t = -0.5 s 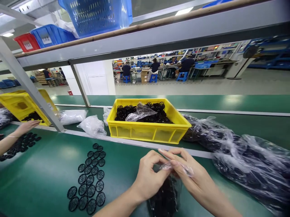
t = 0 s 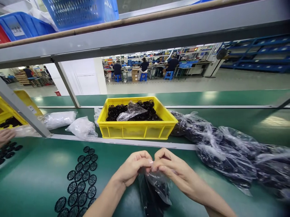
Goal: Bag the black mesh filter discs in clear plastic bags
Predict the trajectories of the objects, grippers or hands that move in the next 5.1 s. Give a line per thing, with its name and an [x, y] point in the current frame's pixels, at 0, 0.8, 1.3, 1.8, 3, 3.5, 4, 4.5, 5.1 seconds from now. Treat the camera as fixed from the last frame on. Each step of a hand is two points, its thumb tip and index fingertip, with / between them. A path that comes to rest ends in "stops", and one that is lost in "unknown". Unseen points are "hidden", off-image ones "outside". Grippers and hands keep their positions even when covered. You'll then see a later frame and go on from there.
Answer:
clear plastic bag filled with black discs: [155, 190] [152, 184] [162, 177] hidden hidden hidden hidden hidden hidden
crumpled empty clear plastic bag: [131, 112] [131, 112] [131, 112] [124, 113] stops
handful of black mesh discs: hidden hidden hidden hidden [148, 119] [150, 111] [150, 99] [137, 143] [141, 148]
left hand: [155, 163]/[150, 164] [142, 148]/[143, 150] [165, 134]/[168, 135] [119, 112]/[118, 110] [153, 125]/[150, 117] [153, 118]/[150, 109] unknown
right hand: [159, 165]/[154, 174] [157, 163]/[156, 168] [179, 159]/[173, 158] [224, 118]/[226, 115] [149, 125]/[146, 116] [148, 115]/[147, 110] [146, 106]/[146, 101] [136, 148]/[134, 137] [142, 153]/[139, 137]

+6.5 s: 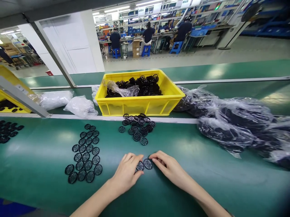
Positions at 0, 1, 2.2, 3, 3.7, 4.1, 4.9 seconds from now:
black mesh filter disc: [148, 163] [152, 176] stops
black mesh filter disc: [140, 166] [147, 193] stops
black mesh filter disc: hidden [152, 150] [146, 169] stops
black mesh filter disc: hidden [137, 137] [135, 172] stops
black mesh filter disc: hidden hidden hidden [139, 150] [138, 160] stops
black mesh filter disc: hidden hidden hidden [130, 154] [130, 162] stops
black mesh filter disc: hidden hidden hidden hidden hidden [124, 136] [118, 141]
left hand: [142, 172]/[145, 158] [141, 142]/[139, 138] [125, 137]/[128, 135] [128, 147]/[128, 146] [129, 133]/[131, 128] [125, 138]/[126, 134] [111, 142]/[118, 140]
right hand: [153, 157]/[149, 160] [153, 150]/[152, 145] [142, 145]/[137, 142] [142, 144]/[138, 146] [136, 133]/[134, 130] [132, 141]/[130, 137] [140, 139]/[137, 140]

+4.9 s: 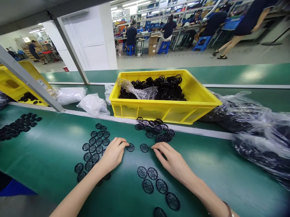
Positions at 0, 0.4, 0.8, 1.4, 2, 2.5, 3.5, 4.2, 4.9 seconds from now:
black mesh filter disc: [130, 147] [129, 151] [127, 155] [127, 155] [122, 157] hidden hidden hidden hidden
black mesh filter disc: [144, 148] [144, 148] [144, 148] [144, 148] [132, 159] hidden hidden hidden hidden
black mesh filter disc: hidden hidden hidden hidden hidden hidden [144, 145] [142, 153] [142, 152]
black mesh filter disc: hidden hidden hidden hidden hidden hidden [141, 126] [130, 148] [116, 149]
left hand: [122, 147]/[129, 146] [119, 149]/[129, 149] [114, 147]/[123, 148] [112, 148]/[122, 149] [117, 149]/[125, 145] [136, 187]/[140, 167] [142, 129]/[144, 122] [131, 153]/[136, 142] [117, 146]/[126, 145]
right hand: [156, 150]/[152, 150] [156, 150]/[152, 150] [156, 150]/[151, 149] [153, 149]/[145, 146] [143, 155]/[134, 152] [140, 191]/[141, 170] [153, 151]/[145, 144] [155, 156]/[149, 151] [152, 155]/[145, 149]

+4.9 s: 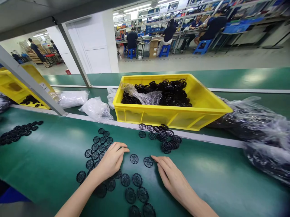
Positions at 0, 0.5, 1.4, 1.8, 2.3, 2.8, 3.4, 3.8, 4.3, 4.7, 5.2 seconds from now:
black mesh filter disc: [148, 162] [148, 162] [130, 165] [130, 165] [130, 165] [130, 165] hidden hidden hidden hidden hidden
black mesh filter disc: [142, 134] [142, 134] [128, 153] [128, 154] [128, 154] [128, 154] hidden hidden hidden hidden hidden
black mesh filter disc: [142, 127] [142, 127] [142, 127] [139, 131] [138, 148] [138, 154] [137, 163] hidden hidden hidden hidden
left hand: [121, 154]/[130, 153] [120, 158]/[131, 156] [112, 152]/[119, 148] [109, 152]/[116, 148] [110, 153]/[117, 150] [111, 153]/[118, 150] [128, 166]/[133, 155] [134, 176]/[138, 163] [133, 168]/[137, 156] [138, 172]/[140, 160] [137, 172]/[139, 160]
right hand: [159, 165]/[151, 157] [158, 163]/[149, 155] [135, 149]/[130, 145] [140, 132]/[137, 132] [144, 145]/[136, 143] [150, 140]/[147, 139] [153, 133]/[150, 133] [144, 134]/[143, 132] [143, 147]/[137, 148] [170, 147]/[166, 143] [162, 148]/[161, 148]

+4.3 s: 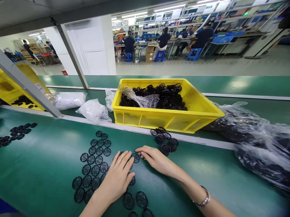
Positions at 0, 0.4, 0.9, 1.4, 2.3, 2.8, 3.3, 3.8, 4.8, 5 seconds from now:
left hand: [133, 172]/[136, 159] [137, 176]/[139, 163] [136, 176]/[138, 164] [135, 176]/[137, 164] [135, 177]/[139, 173] [134, 176]/[139, 168] [142, 188]/[144, 187] [138, 182]/[144, 174] [133, 173]/[136, 167] [143, 191]/[149, 173]
right hand: [142, 150]/[136, 151] [168, 150]/[165, 146] [161, 151]/[160, 151] [162, 148]/[165, 151] [165, 159]/[163, 158] [149, 172]/[148, 174] [167, 158]/[164, 155] [150, 169]/[157, 177] [151, 162]/[149, 165] [164, 145]/[161, 145]

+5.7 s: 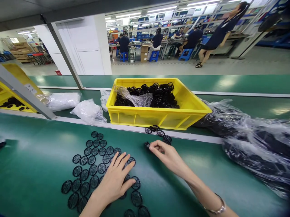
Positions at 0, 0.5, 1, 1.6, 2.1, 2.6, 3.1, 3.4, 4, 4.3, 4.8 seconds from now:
left hand: [133, 179]/[136, 163] [145, 166]/[146, 151] [129, 147]/[128, 139] [113, 139]/[115, 138] [141, 133]/[144, 131] [132, 126]/[133, 127] [113, 136]/[115, 135] [109, 133]/[112, 133] [152, 131]/[155, 130] [149, 128]/[148, 131] [127, 133]/[128, 134]
right hand: [150, 146]/[151, 149] [149, 156]/[148, 160] [147, 152]/[149, 155] [138, 143]/[135, 142] [154, 129]/[153, 129] [155, 126]/[155, 127] [129, 130]/[129, 129] [127, 131]/[126, 132] [158, 130]/[158, 129] [160, 130]/[159, 132] [135, 136]/[137, 138]

